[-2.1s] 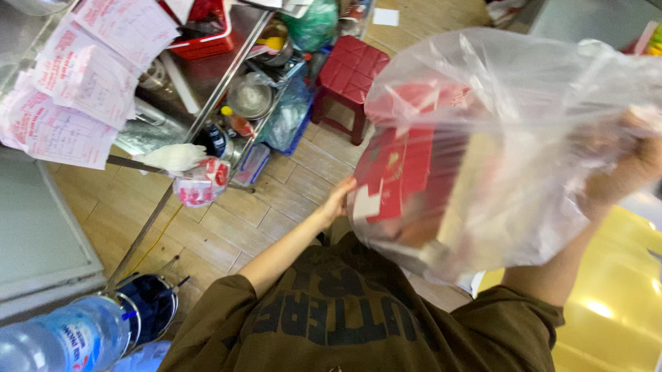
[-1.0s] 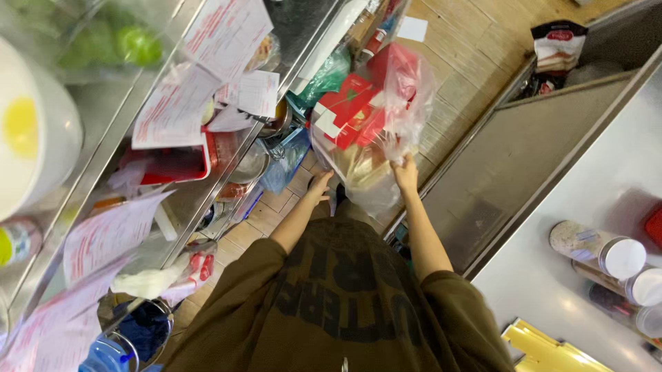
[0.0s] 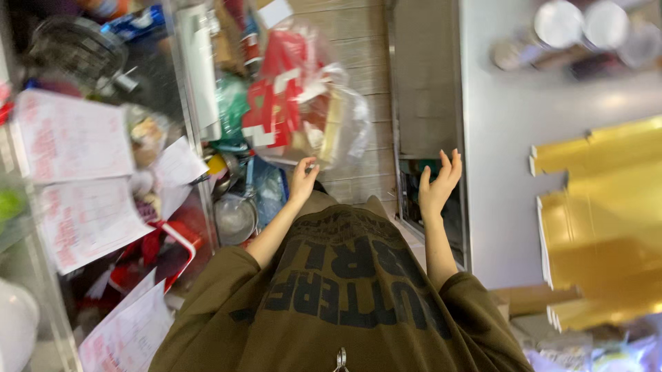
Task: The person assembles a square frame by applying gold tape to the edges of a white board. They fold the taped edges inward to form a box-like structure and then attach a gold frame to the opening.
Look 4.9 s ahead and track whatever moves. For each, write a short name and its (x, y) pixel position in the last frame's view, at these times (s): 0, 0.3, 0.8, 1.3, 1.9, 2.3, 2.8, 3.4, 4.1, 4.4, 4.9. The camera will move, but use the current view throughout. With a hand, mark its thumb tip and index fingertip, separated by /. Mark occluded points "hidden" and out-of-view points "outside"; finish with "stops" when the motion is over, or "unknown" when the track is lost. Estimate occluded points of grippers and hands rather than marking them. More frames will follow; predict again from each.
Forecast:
stack of gold and white cardboard box blanks: (610, 222) (610, 222) (617, 192) (658, 201) (617, 173) outside (459, 182) (653, 291) (483, 159) (473, 141) (562, 185)
left hand: (318, 166)/(314, 158) (360, 169)/(361, 163) (504, 224)/(511, 215) (518, 244)/(540, 225) (523, 247)/(520, 234) (587, 231)/(613, 220) (377, 202)/(378, 183) outside/(561, 363) (425, 248)/(438, 244) (424, 241)/(432, 232) (498, 243)/(527, 236)
right hand: (428, 168)/(443, 153) (493, 216)/(517, 210) (558, 256)/(573, 272) (564, 267)/(563, 268) (546, 258)/(554, 245) (565, 251)/(557, 235) (471, 167)/(434, 162) (411, 175)/(388, 168) (502, 264)/(473, 247) (471, 227)/(459, 218) (556, 248)/(571, 237)

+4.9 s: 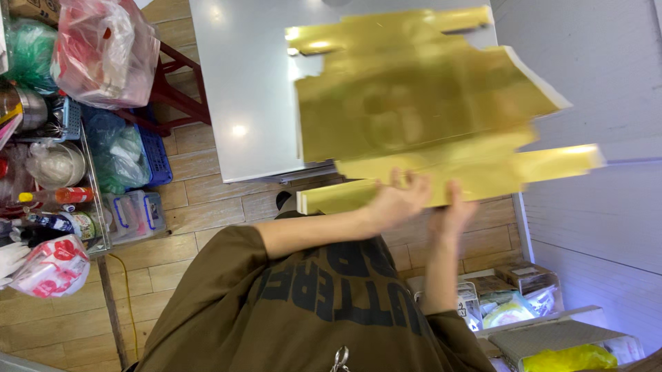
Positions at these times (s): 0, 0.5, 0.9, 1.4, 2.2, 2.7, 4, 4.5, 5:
gold and white cardboard box blank: hidden hidden (346, 181) (356, 114) (349, 85) (349, 70) (344, 75) (343, 79) (338, 69)
stack of gold and white cardboard box blanks: (414, 109) (576, 100) (351, 177) stops
left hand: (400, 186)/(423, 174) (509, 176)/(511, 126) (382, 209)/(369, 194) (376, 224)/(382, 223) (339, 197)/(359, 162) (347, 171)/(358, 138) (349, 135)/(349, 95) (349, 133)/(340, 95) (347, 127)/(344, 101)
right hand: (452, 182)/(469, 170) (539, 119)/(557, 120) (342, 182)/(343, 180) (341, 206)/(340, 199) (372, 161)/(370, 134) (371, 171)/(370, 131) (366, 79)/(372, 74) (365, 141)/(362, 98) (364, 131)/(364, 103)

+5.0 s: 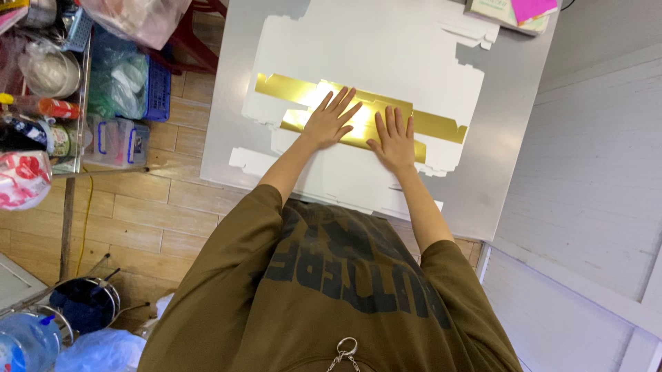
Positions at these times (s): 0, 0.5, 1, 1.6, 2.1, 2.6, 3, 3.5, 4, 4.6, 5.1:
gold and white cardboard box blank: (367, 67) (369, 67) (367, 73) (366, 88) (362, 82) (364, 101) (364, 105) (365, 98) (366, 101) stops
left hand: (353, 129)/(361, 102) (348, 145)/(364, 99) (348, 146)/(354, 122) (339, 157)/(348, 144) (347, 137)/(342, 130) (345, 175)/(335, 159) (337, 184)/(342, 159) (335, 179)/(342, 161) (333, 179)/(342, 162) (339, 163)/(331, 165) (338, 167)/(333, 164)
right hand: (367, 140)/(379, 112) (367, 149)/(379, 102) (373, 151)/(377, 127) (372, 167)/(371, 150) (367, 145)/(375, 135) (360, 184)/(367, 166) (363, 195)/(375, 164) (365, 191)/(375, 169) (369, 188)/(372, 173) (374, 172)/(378, 172) (372, 179)/(380, 175)

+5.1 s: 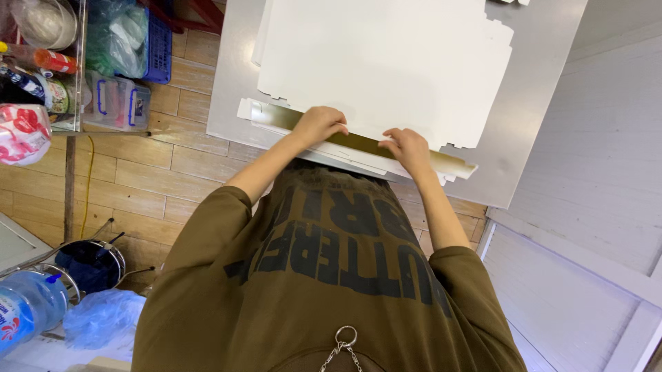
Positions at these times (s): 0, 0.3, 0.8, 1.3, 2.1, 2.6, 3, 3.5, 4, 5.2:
gold and white cardboard box blank: (381, 60) (380, 65) (381, 59) (381, 66) (383, 57) outside outside outside outside (393, 43)
left hand: (345, 130)/(340, 126) (334, 126)/(332, 123) (359, 135)/(356, 128) (360, 127)/(364, 119) (358, 132)/(362, 128) outside outside outside outside (378, 108)/(397, 72)
right hand: (381, 143)/(389, 139) (397, 146)/(399, 140) (398, 125)/(405, 118) (387, 136)/(396, 129) (411, 137)/(426, 112) (565, 79)/(605, 63) unknown

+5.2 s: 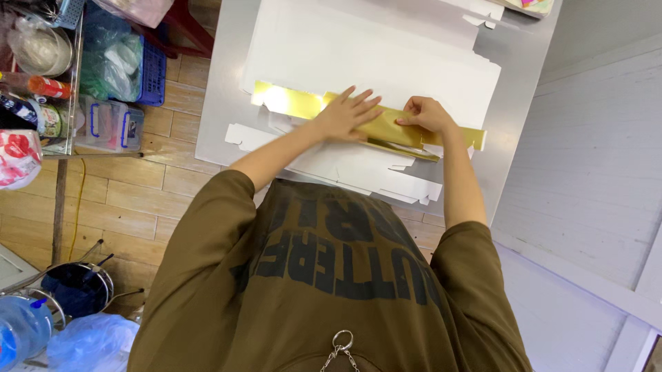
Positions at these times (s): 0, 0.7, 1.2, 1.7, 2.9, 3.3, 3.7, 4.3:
gold and white cardboard box blank: (372, 77) (377, 83) (379, 75) (377, 76) (379, 75) (389, 75) (398, 77) (400, 70)
left hand: (360, 140)/(378, 106) (356, 150)/(359, 136) (360, 122)/(368, 110) (354, 132)/(364, 121) (360, 143)/(363, 120) (359, 135)/(368, 109) (366, 127)/(377, 98) (374, 117)/(378, 96)
right hand: (398, 124)/(406, 115) (372, 154)/(380, 134) (381, 140)/(385, 119) (384, 132)/(383, 128) (384, 154)/(396, 117) (397, 144)/(402, 110) (406, 133)/(413, 103) (425, 121)/(424, 92)

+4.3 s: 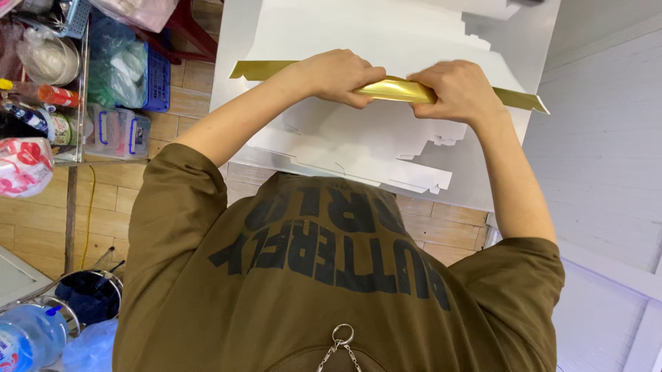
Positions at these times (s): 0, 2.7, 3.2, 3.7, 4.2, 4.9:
gold and white cardboard box blank: (388, 57) hidden (408, 9) outside (355, 79) (351, 92)
left hand: (366, 102)/(369, 83) (339, 71)/(315, 40) (350, 46)/(343, 39) (317, 60)/(318, 47) (328, 154)/(334, 134) (326, 152)/(328, 131)

